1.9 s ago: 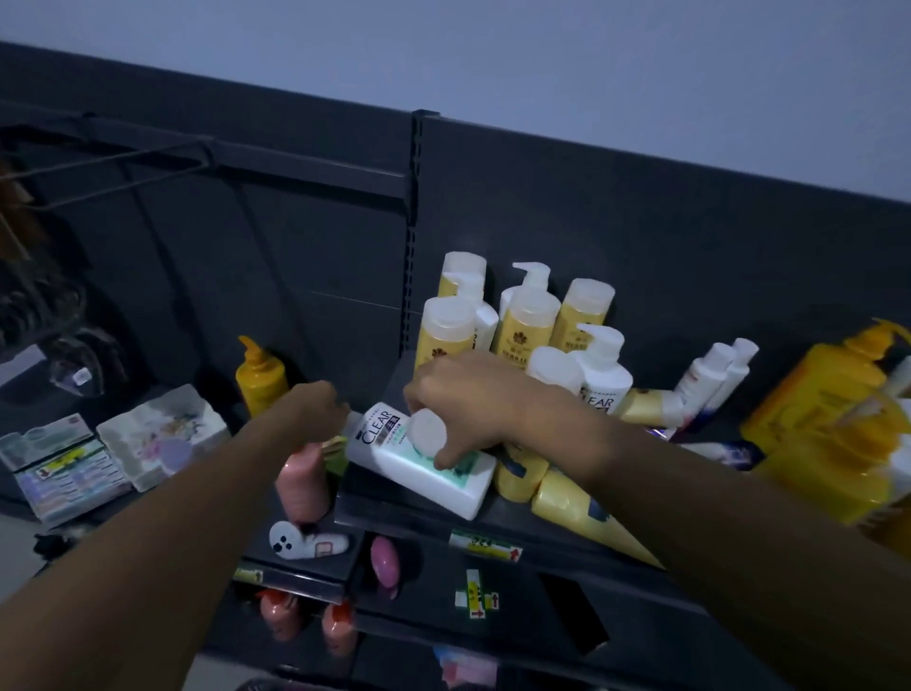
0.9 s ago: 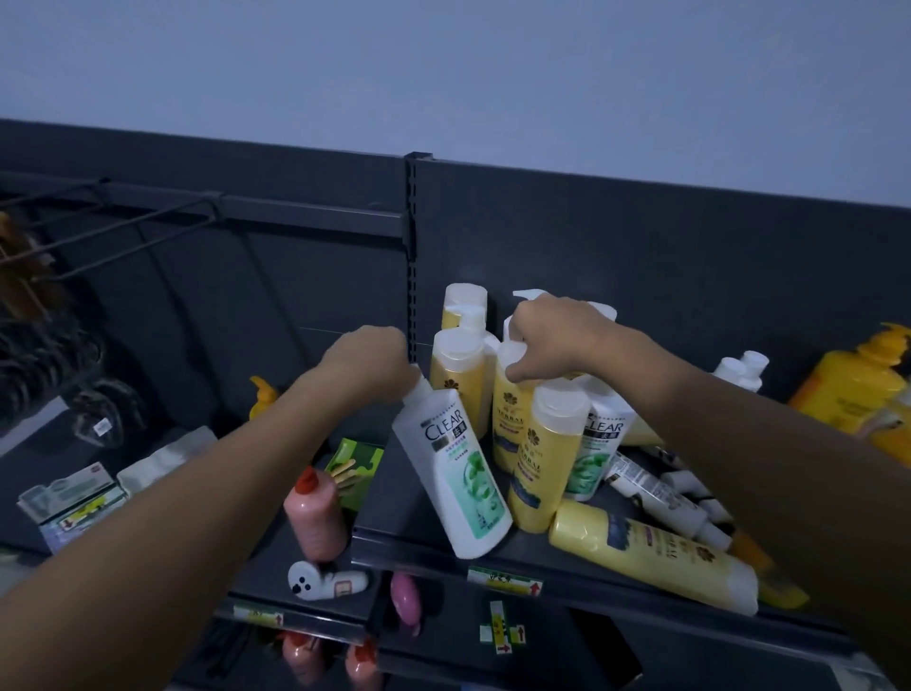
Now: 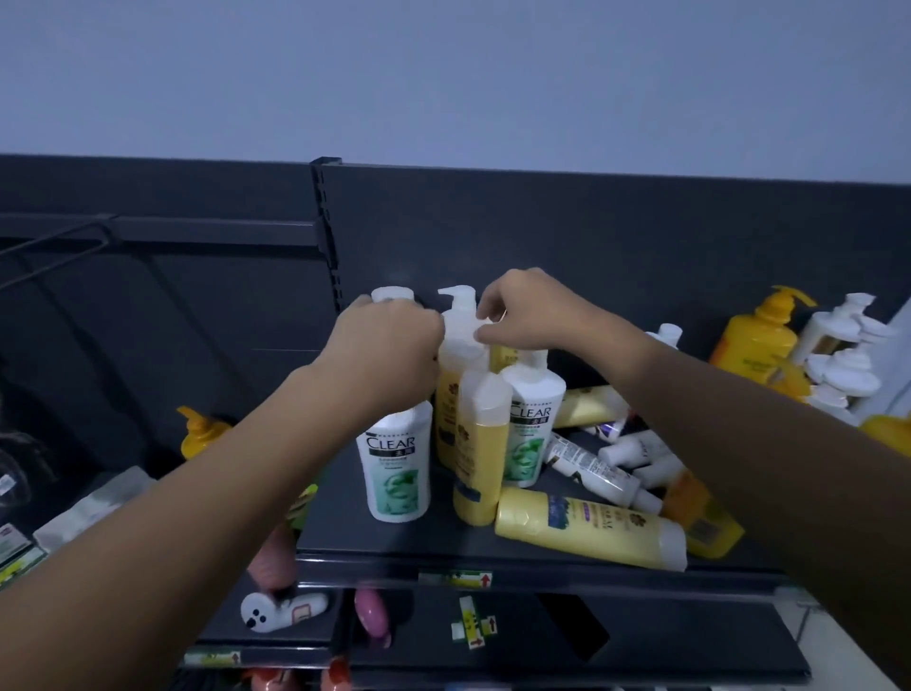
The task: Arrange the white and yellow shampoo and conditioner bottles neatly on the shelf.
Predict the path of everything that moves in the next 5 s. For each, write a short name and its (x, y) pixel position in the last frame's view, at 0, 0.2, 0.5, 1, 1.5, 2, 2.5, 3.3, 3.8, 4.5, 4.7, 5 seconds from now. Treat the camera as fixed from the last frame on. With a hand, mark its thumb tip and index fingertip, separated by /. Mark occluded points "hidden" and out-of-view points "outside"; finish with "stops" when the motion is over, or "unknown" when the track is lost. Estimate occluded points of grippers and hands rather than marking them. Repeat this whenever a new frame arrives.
white Clear pump bottle: (396, 453) (412, 439) (412, 439) (412, 439) (412, 439) (412, 439) (412, 439) (412, 439) (412, 439) (392, 449) (383, 450) (347, 465)
yellow conditioner bottle with white cap: (589, 527) (589, 527) (589, 527) (584, 528) (577, 517) (573, 527) (572, 473) (556, 453) (554, 455) (533, 460) stops
yellow conditioner bottle with white cap: (481, 449) (481, 449) (481, 449) (481, 449) (481, 449) (481, 449) (481, 449) (481, 449) (481, 449) (466, 447) (462, 452) (432, 443)
yellow conditioner bottle with white cap: (587, 406) (587, 406) (587, 406) (577, 405) (579, 406) (578, 408) (563, 348) (539, 350) (539, 348) (539, 337) stops
left hand: (431, 347)/(426, 335) (543, 348)/(534, 332) (632, 447)/(628, 438) (641, 552)/(646, 501) (655, 551)/(665, 495) (650, 558)/(653, 498) (630, 432)/(588, 376) (602, 409)/(553, 365) (599, 413)/(546, 367) (396, 394)/(394, 373) (375, 394)/(377, 378) (358, 394)/(357, 376)
right hand: (478, 331)/(478, 320) (547, 319)/(544, 320) (598, 375)/(603, 369) (616, 404)/(617, 399) (633, 413)/(619, 390) (631, 428)/(626, 399) (596, 356)/(565, 323) (556, 348)/(514, 318) (546, 348)/(511, 317) (457, 414)/(457, 370) (433, 397)/(491, 384) (423, 404)/(447, 382)

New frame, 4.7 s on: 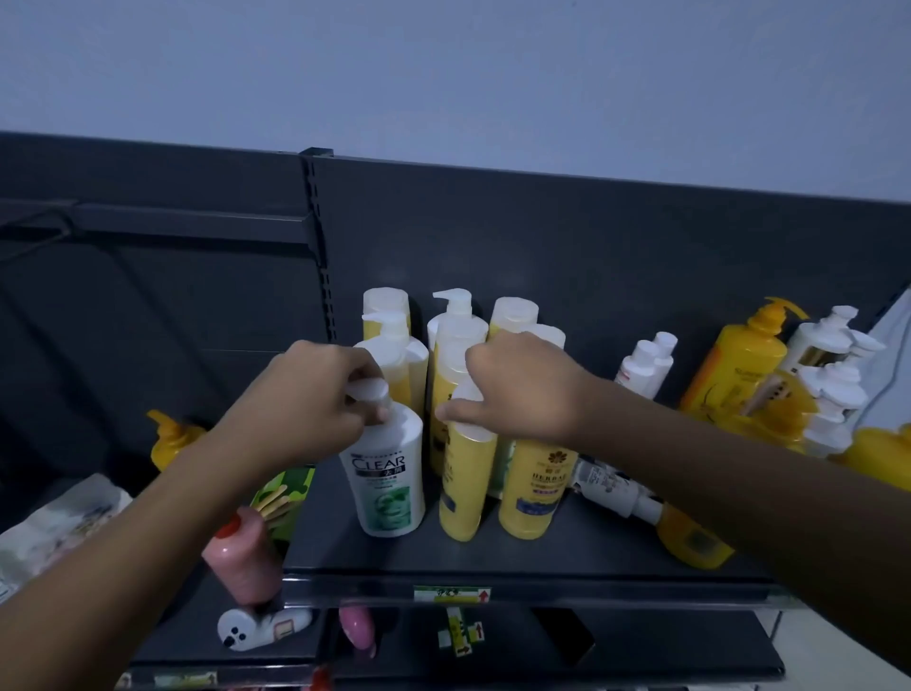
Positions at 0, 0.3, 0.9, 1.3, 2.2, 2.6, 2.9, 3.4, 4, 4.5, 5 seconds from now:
white Clear pump bottle: (384, 467) (346, 487) (382, 492) (426, 463) (584, 489) (569, 492) (570, 479) stops
yellow conditioner bottle with white cap: (538, 482) (538, 482) (544, 468) (525, 466) (457, 451) stops
yellow conditioner bottle with white cap: (467, 467) (432, 457) (398, 455) (379, 453) stops
yellow conditioner bottle with white cap: (544, 339) (544, 339) (544, 339) (544, 339) (544, 339) (544, 339) (544, 339) (542, 349) (507, 236) (392, 243) (395, 333)
white Clear pump bottle: (408, 356) (408, 356) (408, 356) (408, 356) (408, 356) (408, 356) (408, 356) (411, 367) (321, 316) (237, 273) (217, 239)
left hand: (376, 407)/(377, 390) (361, 409)/(359, 389) (396, 406)/(387, 381) (441, 371)/(435, 342) (628, 403)/(610, 379) (610, 411)/(589, 387) (488, 280)/(475, 272) (407, 331)/(400, 314) (313, 241)/(324, 231) (211, 163)/(226, 146) (194, 87)/(210, 77)
right hand: (439, 411)/(500, 398) (427, 418)/(452, 394) (498, 416)/(518, 379) (527, 450)/(536, 412) (617, 378)/(609, 347) (604, 355)/(598, 327) (552, 332)/(551, 304) (535, 355)/(535, 329) (516, 173)/(508, 158) (395, 190)/(394, 179) (390, 342)/(401, 323)

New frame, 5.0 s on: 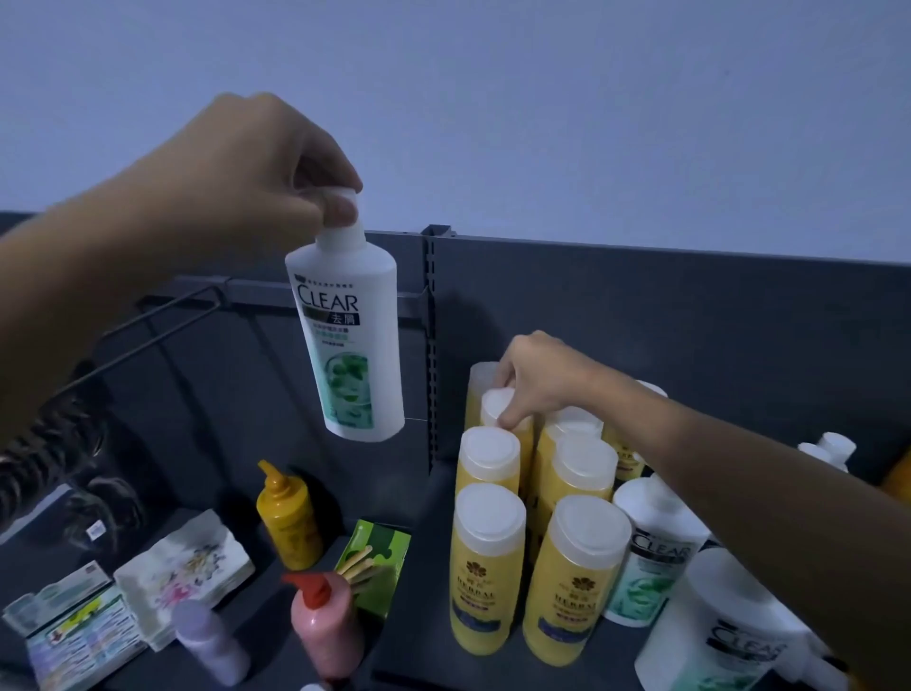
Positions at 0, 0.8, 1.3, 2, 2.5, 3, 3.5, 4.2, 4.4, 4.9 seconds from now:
yellow conditioner bottle with white cap: (505, 420) (525, 435) stops
white Clear pump bottle: (349, 335) (676, 347) (665, 451) (642, 460) stops
white Clear pump bottle: (571, 401) (571, 401) (571, 401) (571, 401) (572, 405) (575, 327) (574, 259) (705, 355) (667, 384) (641, 419)
yellow conditioner bottle with white cap: (631, 442) (631, 442) (631, 442) (631, 442) (640, 404) (626, 403) (590, 404) stops
left hand: (347, 199)/(361, 186) (706, 223)/(711, 204) (710, 397)/(712, 383) (606, 358)/(602, 344) (576, 381)/(576, 367) (586, 238)/(595, 226) (608, 127)/(623, 114) (729, 268)/(744, 252) (700, 321)/(713, 309) (658, 399)/(668, 385)
right hand: (499, 430)/(510, 406) (792, 378)/(787, 362) (810, 409)/(803, 395) (677, 385)/(675, 369) (641, 411)/(629, 386) (631, 409)/(617, 382) (592, 407)/(579, 367) (856, 437)/(829, 386) (880, 451)/(859, 407) (843, 455)/(826, 426)

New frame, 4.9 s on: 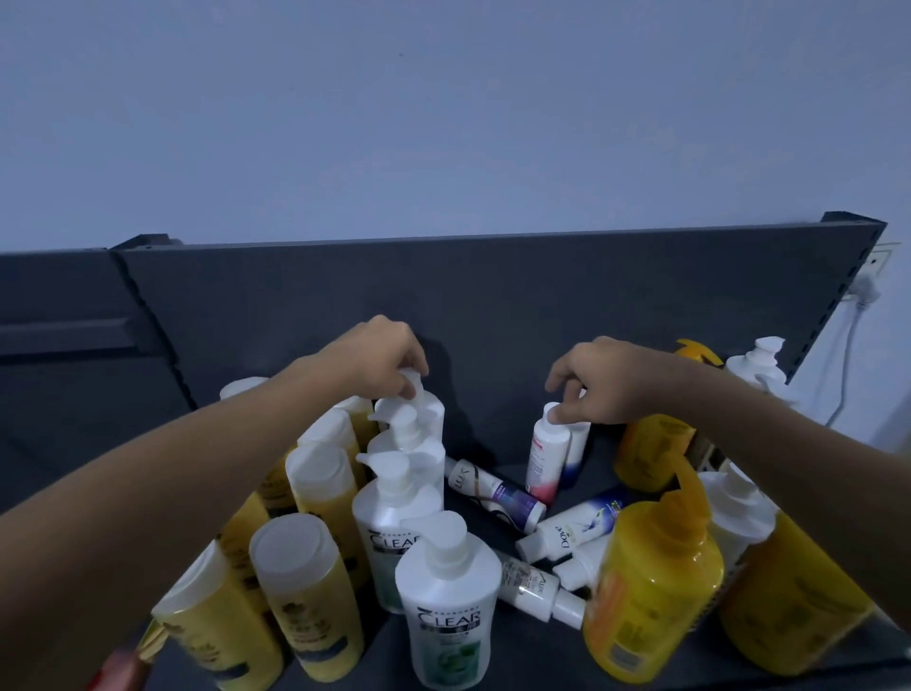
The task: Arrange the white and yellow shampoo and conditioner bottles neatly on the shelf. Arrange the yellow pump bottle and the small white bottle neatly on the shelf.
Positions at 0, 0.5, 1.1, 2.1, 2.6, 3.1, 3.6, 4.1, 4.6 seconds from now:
white Clear pump bottle: (448, 610) (448, 610) (448, 610) (387, 621) stops
yellow conditioner bottle with white cap: (306, 596) (306, 596) (297, 611) (285, 591) stops
yellow conditioner bottle with white cap: (216, 623) (216, 623) (204, 624) (192, 620) stops
large yellow pump bottle: (652, 584) (652, 584) (652, 584) (652, 584) (652, 584) (661, 589) (726, 602) (762, 596) (736, 592)
white and gold pump bottle: (736, 520) (736, 520) (736, 520) (736, 520) (736, 520) (733, 552) (727, 492) (711, 471) (700, 494)
small white Lux bottle: (531, 590) (531, 590) (531, 590) (531, 590) (531, 590) (531, 590) (531, 590) (531, 590) (555, 595)
left hand: (411, 388)/(425, 371) (296, 376)/(313, 366) (167, 615)/(204, 538) (381, 427)/(390, 389) (483, 414)/(485, 403) (746, 631)/(694, 539) (809, 630)/(746, 536) (836, 612)/(775, 510) (567, 603)/(558, 553)
right hand: (546, 414)/(547, 387) (399, 429)/(405, 403) (245, 600)/(295, 543) (366, 572)/(380, 506) (540, 545)/(541, 465) (745, 501)/(714, 463) (718, 462)/(749, 453) (724, 458)/(703, 440) (747, 400)/(713, 389)

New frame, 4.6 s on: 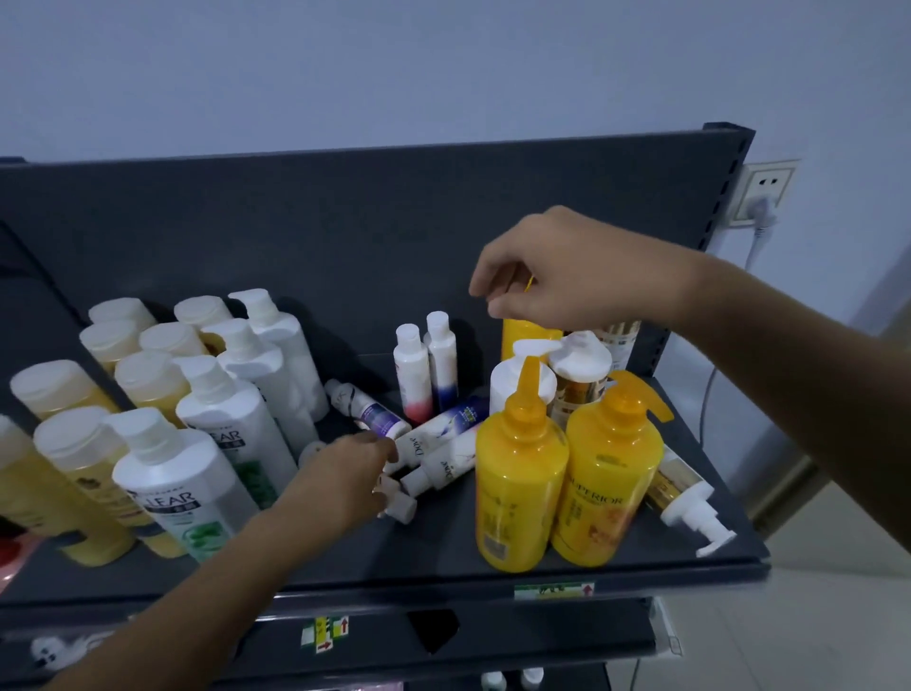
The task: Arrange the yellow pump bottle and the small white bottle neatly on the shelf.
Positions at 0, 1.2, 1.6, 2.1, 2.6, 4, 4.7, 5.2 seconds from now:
small white Lux bottle: (363, 487) (313, 478) (299, 486) (300, 488) (301, 494) (309, 495) stops
small white Lux bottle: (367, 412) (367, 412) (367, 412) (367, 412) (367, 412) (367, 412) (367, 412) (383, 421)
small white and pink Dove bottle: (441, 466) (461, 456) (404, 462) (370, 485) stops
small white and blue Dove bottle: (434, 433) (434, 433) (434, 433) (434, 433) (434, 433) (429, 486) stops
left hand: (384, 497)/(393, 457) (323, 439)/(319, 408) (282, 444)/(312, 426) (271, 452)/(315, 439) (276, 484)/(317, 429) (275, 388)/(304, 370) (330, 389)/(329, 383) (355, 390)/(362, 388)
right hand: (491, 299)/(471, 291) (422, 467)/(415, 467) (364, 449)/(382, 431) (337, 461)/(375, 451) (368, 374)/(383, 374) (418, 457)/(439, 430) (445, 316)/(441, 313) (412, 336)/(399, 326)

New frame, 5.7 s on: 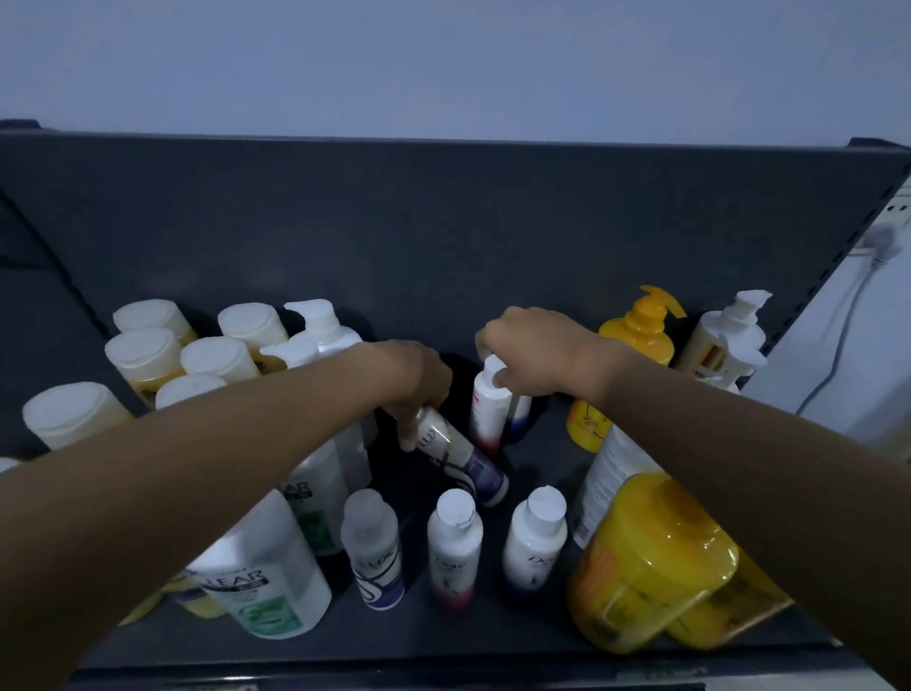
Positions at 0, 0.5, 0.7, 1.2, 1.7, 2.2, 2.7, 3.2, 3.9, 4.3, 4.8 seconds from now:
white and gold pump bottle: (612, 477) (612, 477) (612, 477) (612, 477) (612, 477) (612, 477) (677, 448) (699, 451) (735, 447) (745, 442) (761, 444)
white and gold pump bottle: (724, 420) (724, 420) (724, 420) (724, 420) (724, 420) (724, 420) (733, 434) (748, 412) (734, 417) stops
white and gold pump bottle: hidden hidden hidden hidden (827, 579) (827, 579) (827, 579) (827, 579) (835, 507) outside outside
small white Lux bottle: (458, 454) (394, 437) (403, 443) (405, 442) (405, 442) (405, 442) (405, 442) (405, 442) hidden hidden hidden
small white and pink Dove bottle: (490, 406) (458, 446) (448, 457) (449, 450) (449, 450) (449, 450) hidden hidden hidden hidden hidden
small white and blue Dove bottle: (520, 413) (516, 403) (514, 400) (512, 394) (514, 459) (522, 464) stops
left hand: (410, 447)/(423, 408) (379, 438)/(399, 412) (386, 444)/(409, 418) (400, 415)/(412, 387) (388, 376)/(396, 383) (544, 367)/(552, 373) (715, 417)/(693, 374) (728, 414)/(711, 404) (771, 418)/(753, 399) (775, 412)/(762, 391) (795, 412)/(771, 387)
right hand: (503, 367)/(490, 353) (461, 417)/(464, 405) (445, 430)/(450, 415) (510, 360)/(516, 342) (518, 421)/(515, 418) (633, 361)/(628, 347) (719, 384)/(746, 365) (754, 352)/(772, 351) (851, 598)/(869, 557) outside outside

